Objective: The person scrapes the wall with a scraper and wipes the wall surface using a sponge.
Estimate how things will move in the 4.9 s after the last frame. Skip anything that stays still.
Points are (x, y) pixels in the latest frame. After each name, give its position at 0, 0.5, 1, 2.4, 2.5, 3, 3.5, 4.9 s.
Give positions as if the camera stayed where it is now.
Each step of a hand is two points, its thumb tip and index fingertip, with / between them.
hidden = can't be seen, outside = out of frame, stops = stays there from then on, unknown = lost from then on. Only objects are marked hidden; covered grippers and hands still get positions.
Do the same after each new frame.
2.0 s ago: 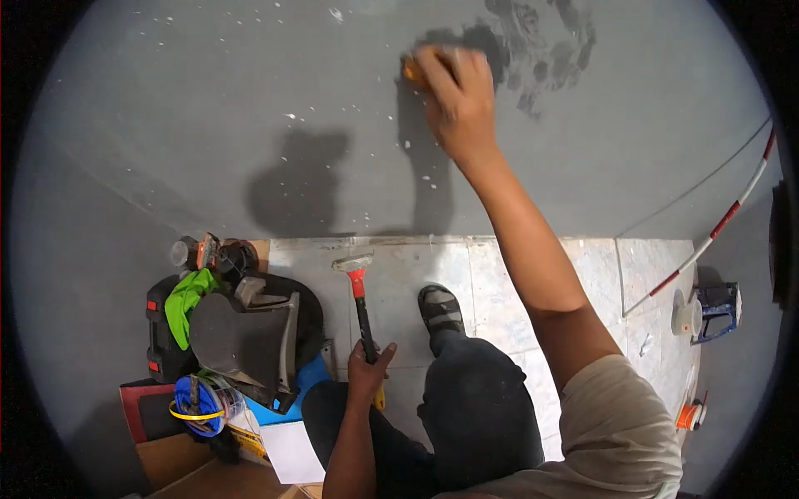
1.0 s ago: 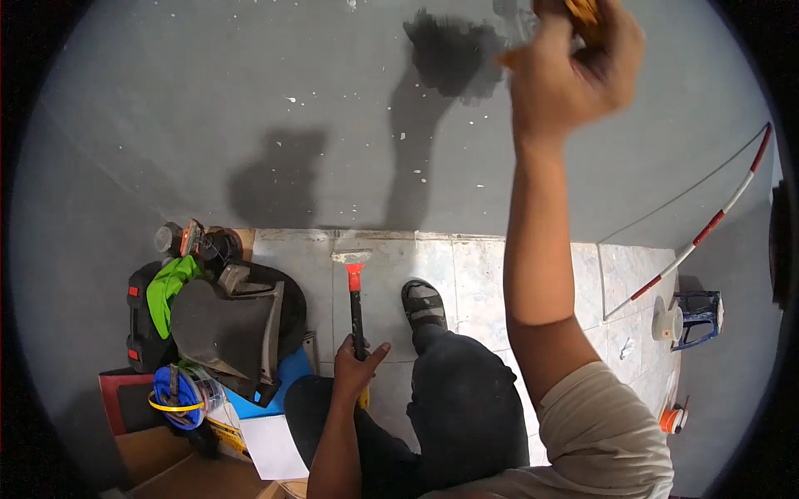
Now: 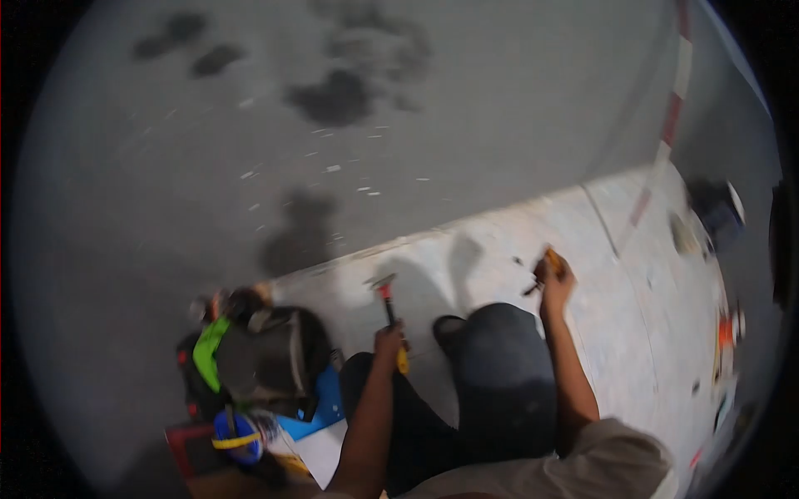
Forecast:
scraper with red, black and yellow handle: (391, 316) (384, 312) (361, 323) (347, 225) (347, 225) (342, 219) (358, 233) (333, 181)
orange-yellow sponge: (551, 262) (503, 265) (465, 263) (465, 290) (464, 290) (458, 290) (455, 292) (449, 297)
left hand: (400, 319)/(402, 329) (397, 321)/(397, 330) (368, 331)/(378, 338) (345, 240)/(358, 255) (345, 239)/(357, 255) (344, 234)/(351, 247) (359, 246)/(372, 260) (334, 198)/(346, 213)
right hand: (546, 257)/(543, 255) (502, 260)/(500, 258) (461, 259)/(459, 259) (463, 290)/(462, 290) (462, 290)/(461, 290) (457, 292)/(456, 291) (454, 294)/(452, 292) (446, 299)/(446, 298)

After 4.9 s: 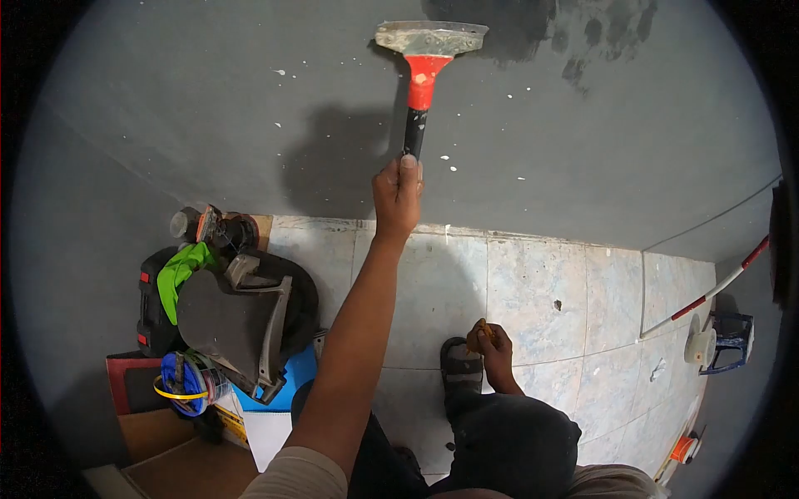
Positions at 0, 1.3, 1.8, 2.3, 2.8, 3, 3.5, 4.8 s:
scraper with red, black and yellow handle: (415, 130) (348, 314) (346, 313) (352, 315) (355, 311) (361, 310) (353, 307) (369, 308)
orange-yellow sponge: (483, 331) (444, 68) (453, 68) (452, 63) (462, 79) (465, 79) (522, 220) (511, 111)
left hand: (406, 156)/(414, 183) (351, 336)/(379, 355) (347, 333)/(375, 353) (350, 335)/(378, 356) (353, 330)/(380, 351) (359, 331)/(385, 353) (354, 327)/(381, 349) (366, 325)/(387, 346)
right hand: (480, 332)/(479, 329) (459, 86)/(436, 54) (460, 87)/(437, 52) (457, 79)/(435, 50) (461, 95)/(445, 66) (459, 97)/(442, 64) (520, 222)/(524, 207) (507, 143)/(510, 110)

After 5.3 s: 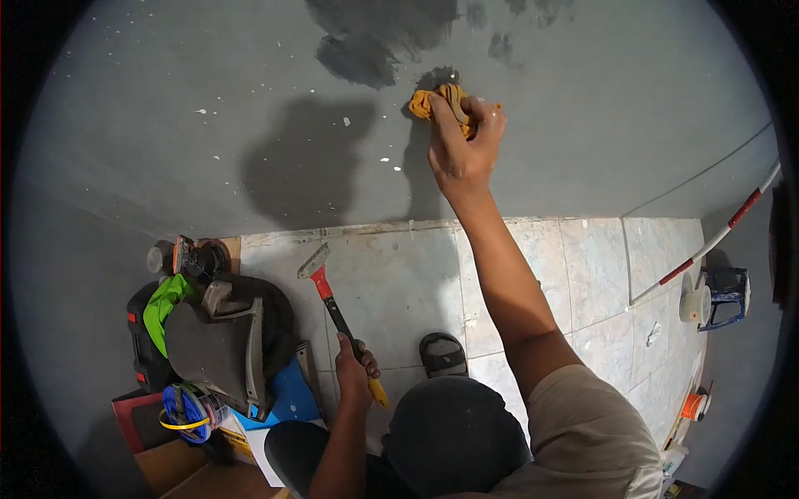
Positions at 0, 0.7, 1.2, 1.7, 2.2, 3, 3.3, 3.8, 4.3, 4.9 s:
scraper with red, black and yellow handle: (337, 317) (337, 317) (337, 317) (341, 315) (338, 313) (337, 313) (334, 312) (332, 317) (327, 316) (317, 319)
orange-yellow sponge: (442, 107) (449, 92) (457, 93) (447, 95) (398, 89) outside outside outside outside outside
right hand: (439, 129)/(435, 94) (451, 106)/(442, 67) (460, 108)/(449, 70) (446, 109)/(438, 81) (402, 102)/(381, 78) (468, 35)/outside outside (425, 8)/outside (438, 14)/outside unknown

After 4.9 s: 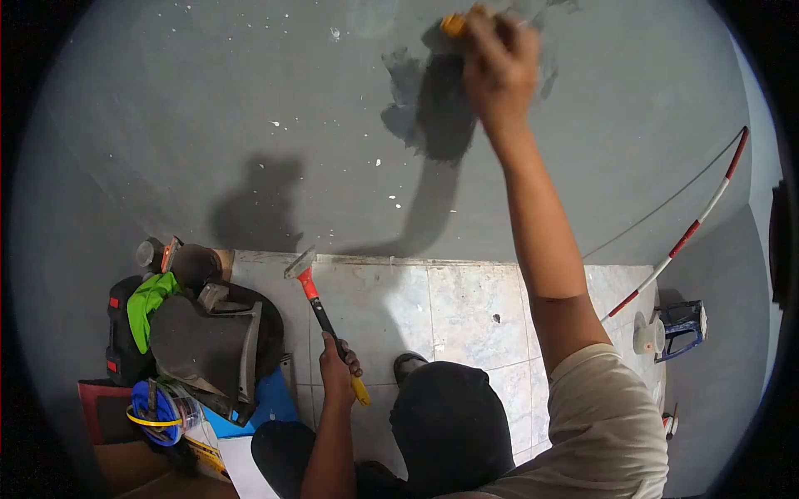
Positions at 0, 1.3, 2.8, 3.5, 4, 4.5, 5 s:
scraper with red, black and yellow handle: (322, 317) (350, 319) (334, 342) (334, 345) stops
orange-yellow sponge: (463, 25) (444, 307) (425, 198) (427, 187) (409, 161) (394, 177) (398, 169)
left hand: (323, 333)/(346, 351) (348, 334)/(369, 352) (343, 353)/(347, 363) (345, 356)/(346, 366) (360, 369)/(345, 369) (365, 367)/(344, 365) (368, 373)/(344, 367)
right hand: (482, 44)/(472, 18) (447, 318)/(442, 303) (427, 208)/(425, 193) (433, 194)/(431, 181) (411, 178)/(413, 160) (407, 195)/(398, 178) (408, 196)/(399, 175)

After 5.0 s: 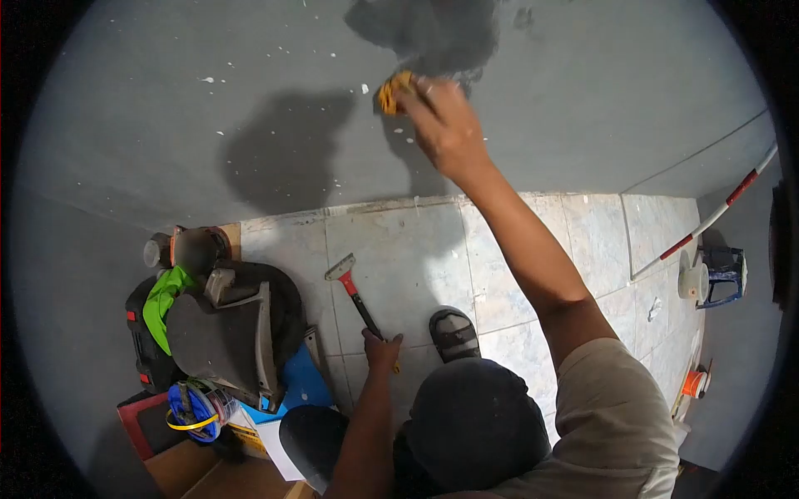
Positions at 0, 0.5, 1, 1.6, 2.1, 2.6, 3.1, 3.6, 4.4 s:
scraper with red, black and yellow handle: (365, 313) (367, 310) (367, 308) (369, 309) (368, 308) (367, 307) (366, 305) (367, 307) (344, 293)
orange-yellow sponge: (396, 94) (369, 118) (358, 107) (350, 102) (350, 100) (351, 90) (466, 259) (513, 327) (591, 310)
left hand: (402, 337)/(375, 333) (403, 338)/(373, 324) (401, 340)/(373, 329) (401, 345)/(373, 335) (402, 343)/(374, 332) (400, 344)/(374, 332) (399, 343)/(373, 332) (402, 342)/(371, 328) (366, 316)/(360, 316)
right hand: (418, 128)/(398, 102) (386, 134)/(367, 113) (367, 122)/(350, 100) (377, 122)/(359, 106) (373, 121)/(360, 104) (363, 108)/(357, 85) (467, 265)/(468, 254) (513, 327)/(511, 322) (591, 312)/(593, 307)

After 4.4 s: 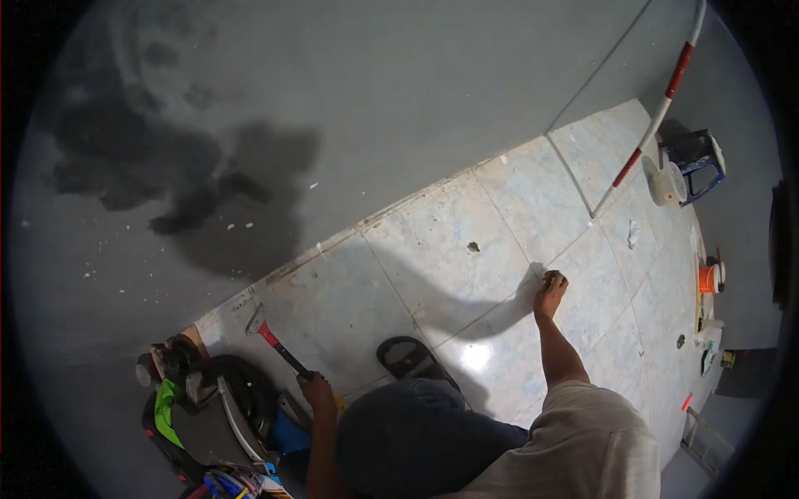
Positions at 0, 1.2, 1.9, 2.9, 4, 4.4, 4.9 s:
scraper with red, black and yellow handle: (290, 358) (282, 335) (320, 480) (219, 409) (178, 376) (179, 380) (176, 394)
orange-yellow sponge: (548, 278) (548, 256) (547, 255) (542, 251) (30, 268) (35, 273) hidden
left hand: (317, 371)/(313, 372) (288, 358)/(268, 366) outside (256, 422)/(270, 401) (199, 384)/(204, 370) (199, 388)/(204, 377) (195, 400)/(199, 389)
right hand: (549, 280)/(549, 274) (539, 250)/(552, 242) (542, 251)/(554, 243) (542, 257)/(552, 248) (39, 255)/(30, 272) (32, 260)/(28, 278) unknown

